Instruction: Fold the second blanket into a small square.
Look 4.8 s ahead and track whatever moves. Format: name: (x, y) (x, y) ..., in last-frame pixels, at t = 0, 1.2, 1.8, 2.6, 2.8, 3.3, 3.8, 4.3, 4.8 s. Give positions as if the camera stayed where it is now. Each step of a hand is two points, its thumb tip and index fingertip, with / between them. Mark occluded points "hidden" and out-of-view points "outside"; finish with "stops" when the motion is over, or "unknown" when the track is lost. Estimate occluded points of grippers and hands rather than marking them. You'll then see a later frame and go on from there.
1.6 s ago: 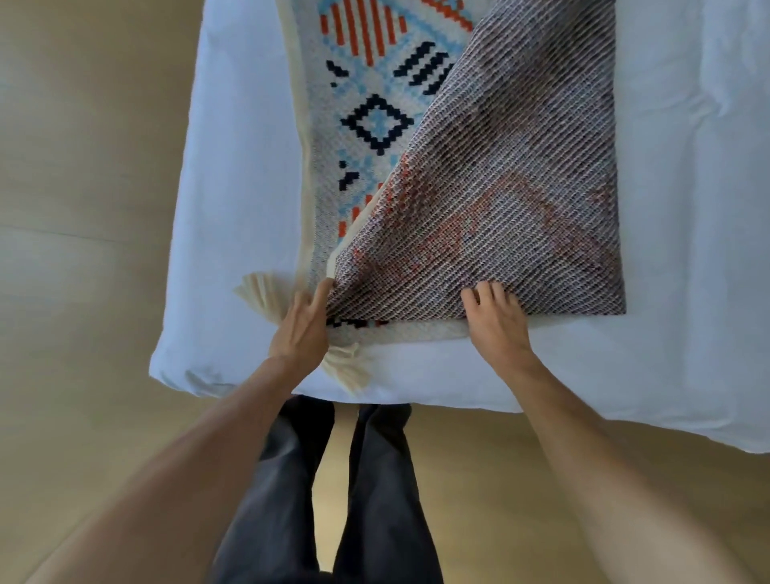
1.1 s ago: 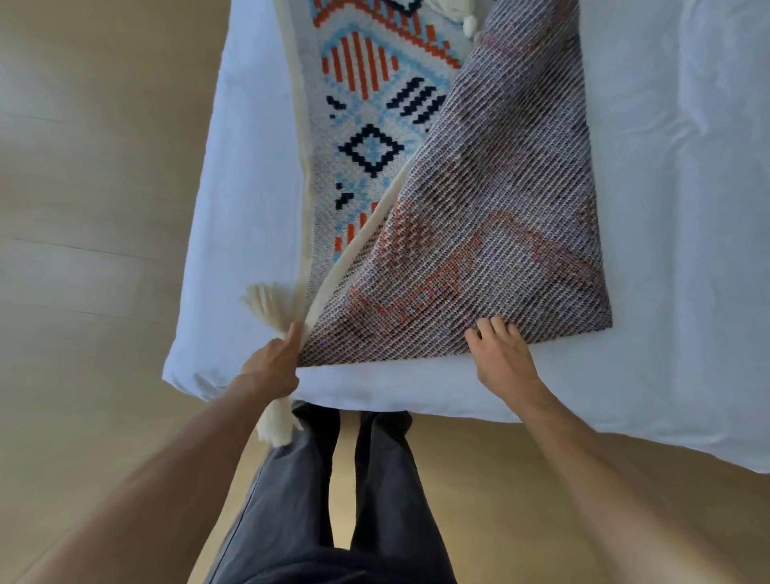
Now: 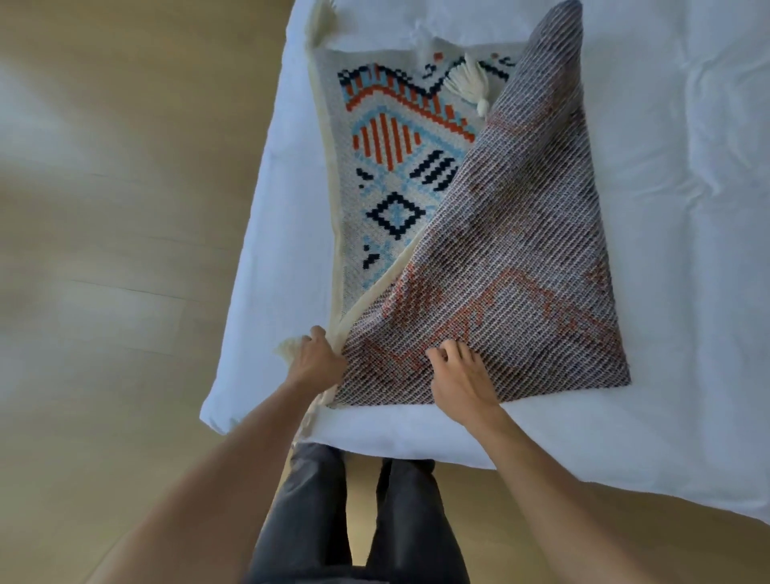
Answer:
patterned knit blanket with tassels: (475, 223) (383, 158) (458, 164) (457, 162) (450, 145) (442, 147) (449, 159) (442, 149) (441, 156)
left hand: (332, 357)/(321, 335) (211, 102)/(249, 98) (396, 56)/(427, 61) (448, 100)/(458, 92) (409, 68)/(410, 53) (354, 71)/(377, 66) (365, 71)/(381, 82) (355, 51)/(361, 56) (322, 68)/(348, 80)
right hand: (442, 374)/(434, 356) (316, 210)/(349, 214) (384, 190)/(403, 201) (406, 209)/(434, 217) (404, 197)/(426, 203) (388, 187)/(399, 184) (381, 225)/(398, 222) (365, 242)/(375, 233) (315, 256)/(356, 249)

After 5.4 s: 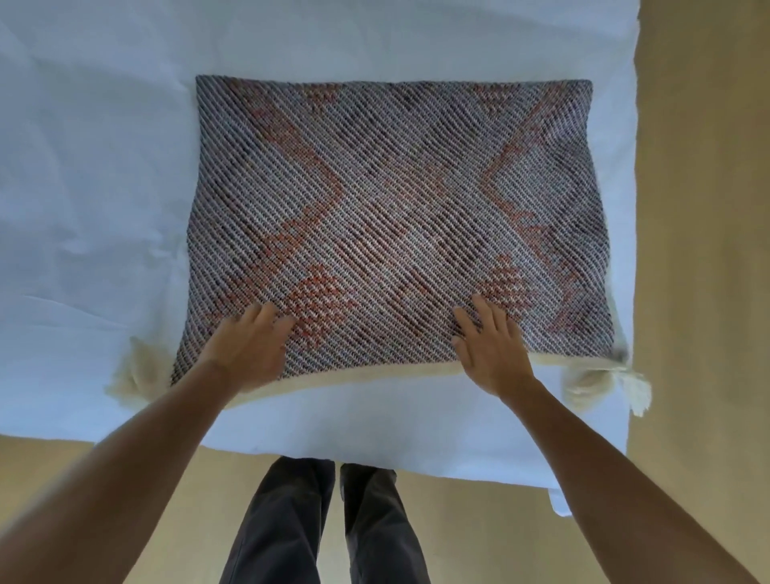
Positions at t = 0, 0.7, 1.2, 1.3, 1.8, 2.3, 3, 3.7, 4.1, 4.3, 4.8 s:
patterned knit blanket with tassels: (399, 226) (405, 207) (450, 204) (469, 201) (456, 200) (461, 207) (362, 239) (288, 219) (285, 221) (281, 218) (292, 229)
left hand: (283, 345)/(289, 317) (446, 296)/(464, 272) (516, 302)/(528, 279) (523, 298)/(538, 274) (562, 267)/(588, 244) (593, 229)/(601, 224) (387, 143)/(426, 125) (174, 222)/(202, 194) (182, 245)/(204, 200) (198, 233)/(207, 199) (250, 222)/(243, 207)
right hand: (458, 335)/(462, 308) (620, 350)/(638, 325) (628, 389)/(633, 356) (661, 417)/(661, 370) (605, 346)/(632, 323) (610, 344)/(618, 332) (390, 310)/(390, 286) (172, 384)/(185, 348) (164, 436)/(188, 390) (200, 374)/(206, 390) (371, 270)/(380, 266)

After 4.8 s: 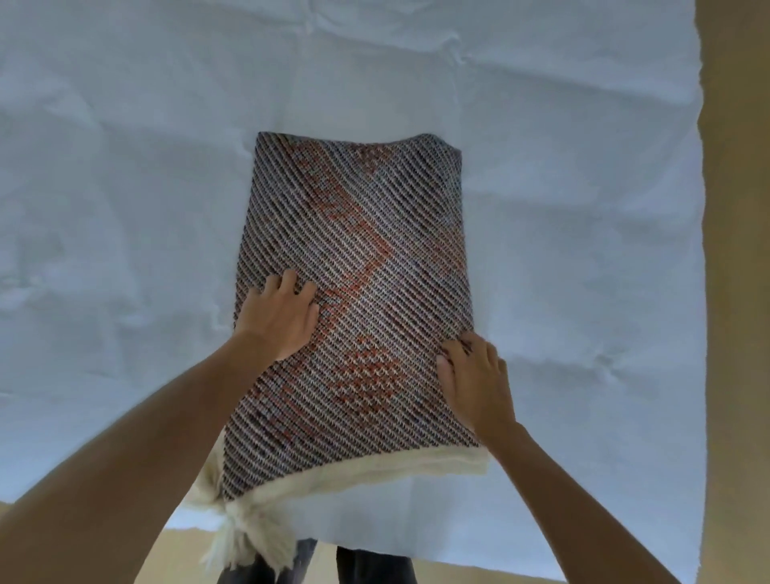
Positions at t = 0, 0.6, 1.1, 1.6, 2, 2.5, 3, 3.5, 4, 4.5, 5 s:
patterned knit blanket with tassels: (357, 307) (358, 303) (357, 294) (357, 296) (354, 333) (359, 382) (359, 394) stops
left hand: (317, 303)/(308, 282) (296, 162)/(300, 139) (280, 161)/(283, 135) (276, 147)/(278, 137) (246, 244)/(258, 209) (225, 483)/(269, 436) (316, 434)/(301, 410) (335, 361)/(319, 315) (335, 423)/(320, 370) (309, 430)/(301, 388) (281, 389)/(246, 336)
right hand: (442, 357)/(447, 347) (439, 167)/(434, 133) (436, 170)/(429, 145) (445, 155)/(439, 140) (469, 241)/(460, 215) (488, 464)/(464, 439) (426, 408)/(428, 385) (409, 350)/(428, 311) (394, 398)/(406, 354) (430, 398)/(436, 366) (440, 389)/(470, 363)

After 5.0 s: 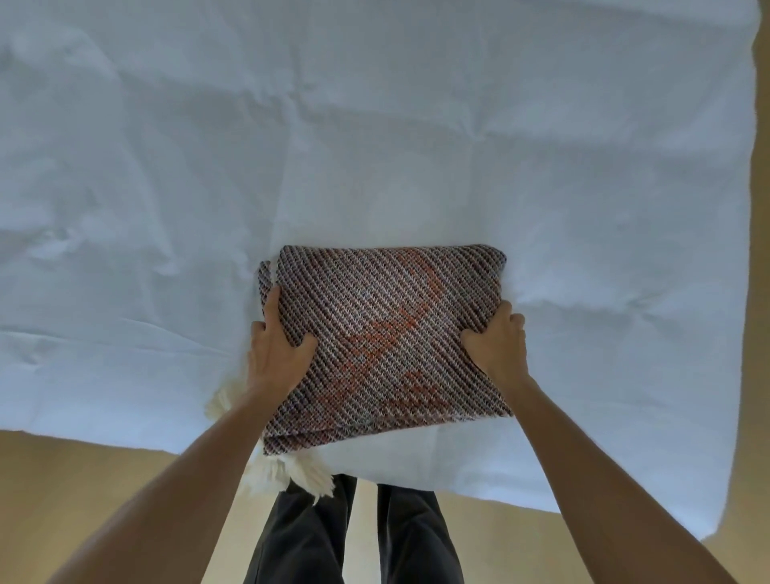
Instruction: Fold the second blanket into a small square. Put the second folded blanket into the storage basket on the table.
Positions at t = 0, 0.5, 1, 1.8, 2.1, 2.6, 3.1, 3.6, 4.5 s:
patterned knit blanket with tassels: (387, 340) (389, 341) (420, 347) outside outside outside outside hidden hidden
left hand: (310, 331)/(274, 281) (315, 340)/(290, 283) (316, 312)/(319, 248) (701, 521)/outside outside outside outside unknown
right hand: (466, 332)/(495, 308) (473, 338)/(489, 309) (545, 357)/(572, 281) outside outside outside unknown

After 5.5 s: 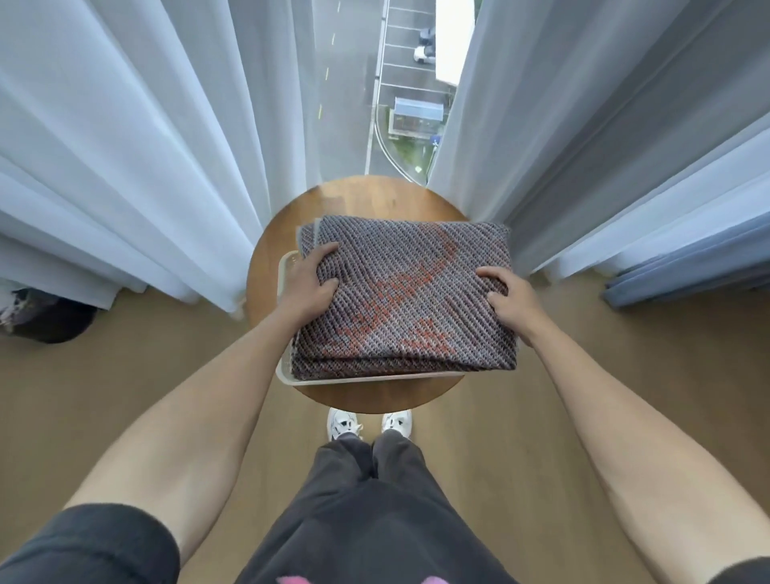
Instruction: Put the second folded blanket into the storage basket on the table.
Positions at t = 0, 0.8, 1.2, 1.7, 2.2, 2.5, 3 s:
patterned knit blanket with tassels: (405, 297) (375, 314) stops
left hand: (334, 277)/(337, 243) (313, 311)/(308, 281) (352, 362)/(340, 326) (355, 344)/(342, 310) (350, 318)/(329, 287) (350, 333)/(340, 299) (351, 337)/(337, 307)
right hand: (493, 296)/(472, 273) (443, 311)/(440, 289) (412, 350)/(418, 318) (408, 344)/(417, 309) (405, 310)/(418, 279) (396, 329)/(400, 293) (397, 336)/(406, 303)

